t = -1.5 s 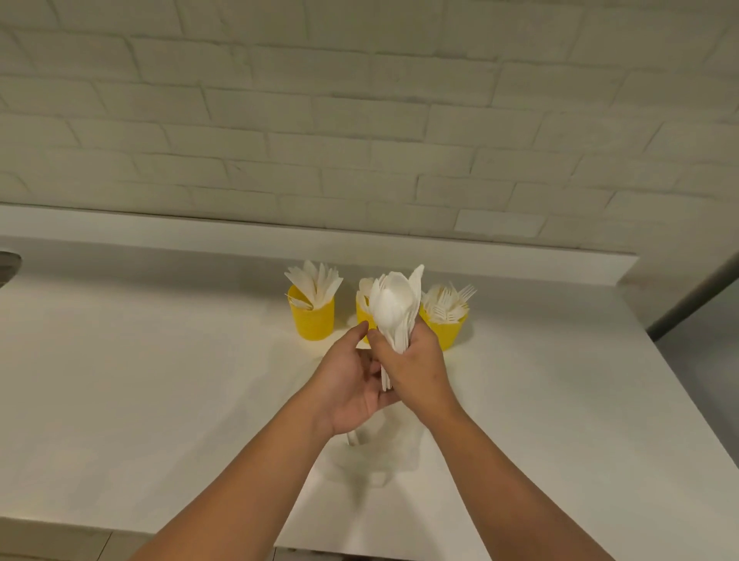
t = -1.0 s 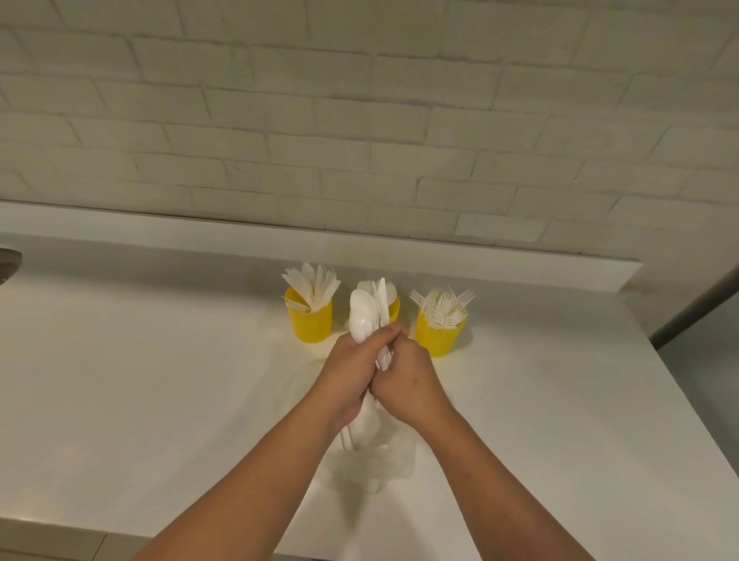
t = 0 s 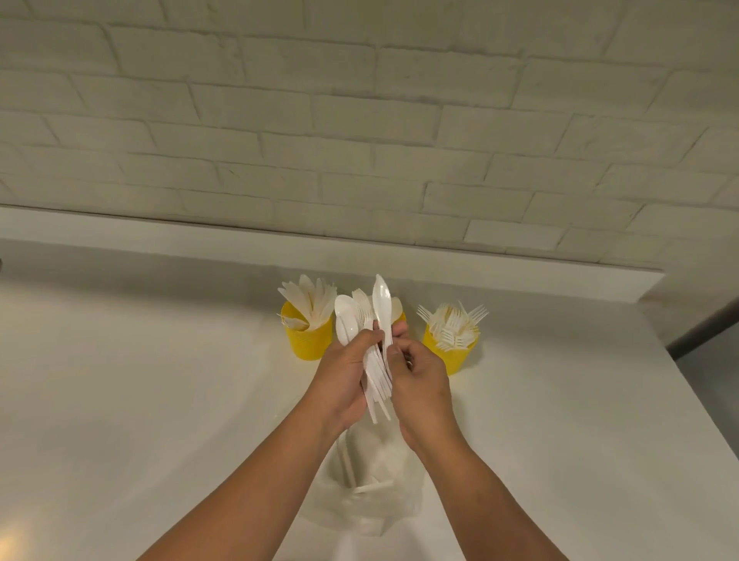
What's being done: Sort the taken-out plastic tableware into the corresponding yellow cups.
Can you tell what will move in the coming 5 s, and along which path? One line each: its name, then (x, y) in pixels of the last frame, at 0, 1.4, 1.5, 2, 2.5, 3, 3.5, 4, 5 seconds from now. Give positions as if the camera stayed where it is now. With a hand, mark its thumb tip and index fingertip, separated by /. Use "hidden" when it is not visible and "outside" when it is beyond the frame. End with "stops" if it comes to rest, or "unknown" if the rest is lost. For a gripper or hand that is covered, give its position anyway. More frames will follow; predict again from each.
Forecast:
bunch of white plastic spoons: (364, 345) (253, 324) (249, 323) (254, 322) (272, 323) (290, 324) (295, 326) (306, 333) (403, 275)
white plastic knives: (383, 315) (315, 244) (311, 252) hidden hidden hidden hidden hidden hidden
left hand: (383, 334)/(395, 323) (278, 315)/(275, 317) (274, 313)/(271, 315) (277, 312)/(281, 306) (291, 326)/(304, 326) (306, 338)/(326, 327) (315, 339)/(330, 325) (323, 362)/(322, 364) (409, 330)/(410, 323)
right hand: (392, 347)/(376, 344) (314, 263)/(313, 260) (308, 273)/(310, 275) (311, 289)/(306, 288) (281, 299)/(281, 307) (318, 295)/(310, 269) (327, 300)/(319, 277) (291, 344)/(301, 301) (378, 282)/(385, 291)

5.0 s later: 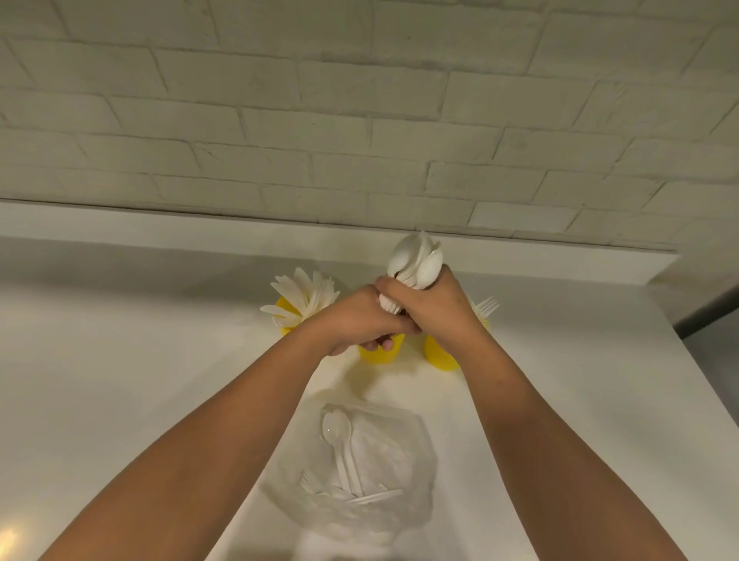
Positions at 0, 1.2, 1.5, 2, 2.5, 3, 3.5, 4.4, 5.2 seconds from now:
bunch of white plastic spoons: (410, 272) (388, 303) (379, 302) (378, 310) stops
clear plastic bag: (356, 468) (356, 468) (356, 468) (356, 468) (356, 468) (356, 468) (355, 474) (342, 481) (347, 480)
left hand: (417, 332)/(417, 324) (374, 335)/(371, 331) (368, 326)/(363, 322) (371, 322)/(359, 283) (392, 337)/(366, 288) (385, 335)/(365, 282) (359, 407)/(354, 399) (308, 513)/(322, 493) outside/(308, 547)
right hand: (381, 280)/(389, 290) (366, 303)/(385, 321) (361, 301)/(387, 280) (382, 312)/(394, 298) (382, 314)/(400, 290) (379, 311)/(391, 283) (373, 399)/(361, 398) (360, 490)/(359, 473) (366, 470)/(370, 480)

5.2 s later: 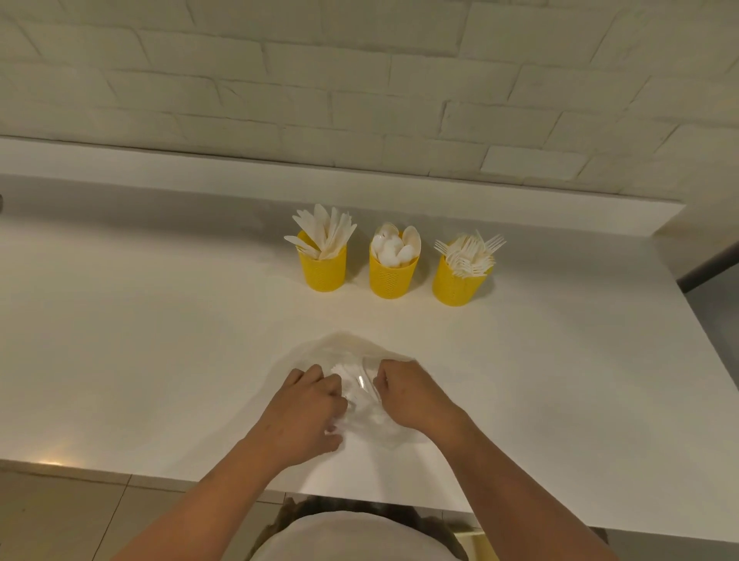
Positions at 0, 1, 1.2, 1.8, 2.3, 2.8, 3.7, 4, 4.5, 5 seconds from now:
clear plastic bag: (360, 393) (356, 388) (353, 387) (370, 398) stops
bunch of white plastic forks: hidden (359, 370) (363, 379) (424, 308) (392, 309) (381, 314) (369, 292) (346, 296) (368, 306) (356, 298)
few white plastic spoons: hidden (355, 365) (358, 373) (430, 298) (406, 292) (407, 290) (415, 276) (423, 280) (440, 282) (434, 273)
left hand: (334, 444)/(328, 434) (333, 359)/(334, 328) (329, 352)/(334, 322) (337, 386)/(347, 339) (415, 316)/(411, 320) (404, 316)/(408, 319) (384, 293)/(401, 296) (355, 281)/(374, 297) (409, 321)/(400, 332) (405, 315)/(363, 322)
right hand: (378, 377)/(382, 387) (366, 384)/(368, 378) (370, 397)/(366, 396) (412, 319)/(408, 317) (392, 332)/(397, 326) (411, 308)/(403, 324) (406, 295)/(387, 301) (417, 298)/(395, 310) (410, 295)/(404, 312) (413, 285)/(407, 282)

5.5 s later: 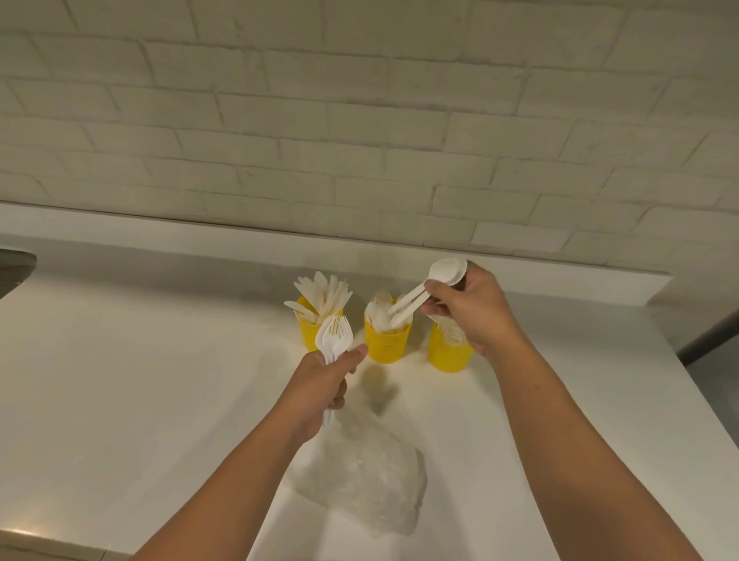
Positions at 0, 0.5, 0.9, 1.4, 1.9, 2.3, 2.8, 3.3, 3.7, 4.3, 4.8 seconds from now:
bunch of white plastic forks: (334, 349) (338, 337) (346, 329) (351, 327) (373, 328) (388, 332) (383, 333) (393, 325) (421, 331) (417, 323) (423, 323)
few white plastic spoons: (427, 288) (412, 281) (414, 287) hidden hidden hidden hidden hidden hidden hidden hidden
few white plastic forks: hidden hidden hidden hidden hidden (408, 324) (427, 332) (537, 295) (525, 320) (489, 317) hidden
left hand: (365, 347)/(350, 361) (369, 346)/(344, 356) (377, 337)/(353, 343) (370, 337)/(384, 324) (394, 337)/(405, 340) (409, 338)/(421, 346) (403, 337)/(415, 350) (405, 327)/(420, 337) (435, 341)/(441, 327) (431, 336)/(422, 341) (430, 338)/(424, 348)
right hand: (431, 288)/(432, 280) (409, 281)/(412, 282) (402, 294)/(405, 280) (388, 298)/(387, 268) (382, 318)/(381, 326) (408, 327)/(403, 338) (428, 323)/(421, 331) (539, 288)/(533, 288) (529, 317)/(522, 320) (486, 316)/(488, 324) (483, 309)/(487, 299)

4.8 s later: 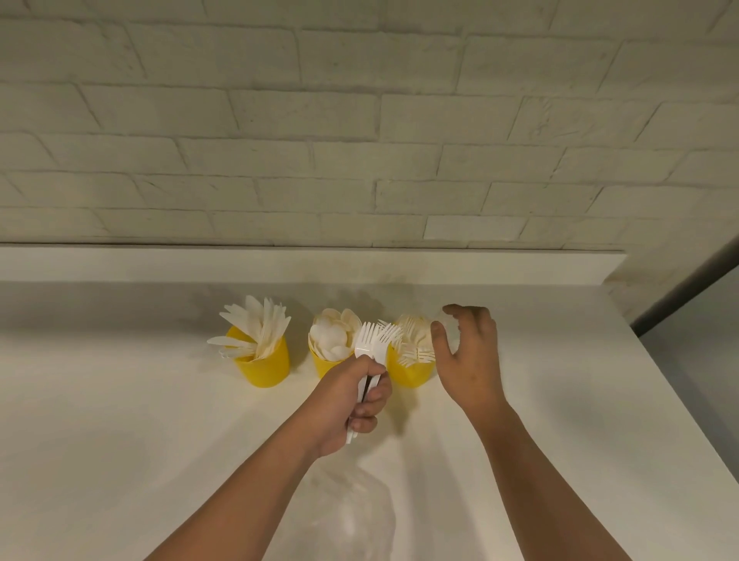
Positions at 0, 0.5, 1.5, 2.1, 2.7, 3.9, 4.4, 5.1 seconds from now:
bunch of white plastic forks: (369, 356) (372, 355) (378, 349) (382, 344) (402, 327) (411, 289) (413, 310) (412, 313)
left hand: (380, 372)/(372, 388) (381, 368)/(376, 381) (377, 347)/(394, 360) (381, 337)/(395, 339) (398, 327)/(410, 332) (413, 290)/(408, 292) (418, 326)/(406, 314) (419, 324)/(400, 292)
right hand: (439, 324)/(443, 311) (436, 323)/(442, 295) (390, 335)/(378, 334) (393, 341)/(393, 320) (410, 327)/(402, 327) (436, 304)/(436, 291) (434, 309)/(426, 304) (433, 323)/(422, 315)

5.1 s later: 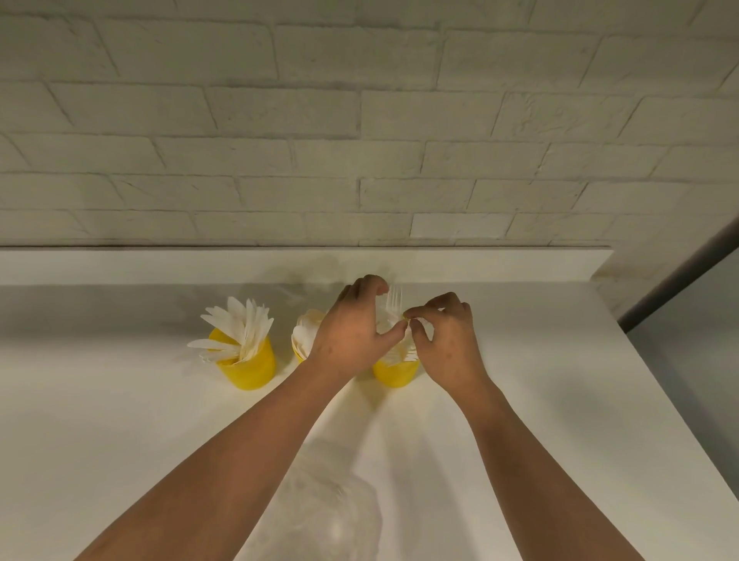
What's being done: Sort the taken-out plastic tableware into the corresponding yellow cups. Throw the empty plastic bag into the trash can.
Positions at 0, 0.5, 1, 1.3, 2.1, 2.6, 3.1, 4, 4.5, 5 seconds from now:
clear plastic bag: (321, 511) (321, 511) (321, 511) (321, 511) (297, 522) (299, 520) (307, 488) (296, 434) (295, 438) (362, 450)
left hand: (402, 323)/(383, 291) (399, 336)/(395, 320) (414, 352)/(392, 307) (405, 340)/(388, 292) (282, 546)/(223, 451) (252, 472)/(254, 478) (301, 507)/(267, 496) (284, 462)/(283, 434) (282, 443)/(280, 426) (370, 487)/(373, 439)
right hand: (417, 322)/(407, 315) (418, 322)/(413, 312) (422, 319)/(424, 299) (427, 318)/(433, 291) (305, 519)/(331, 437) (273, 507)/(310, 446) (339, 481)/(327, 455) (325, 461)/(305, 419) (334, 469)/(317, 414) (364, 408)/(358, 413)

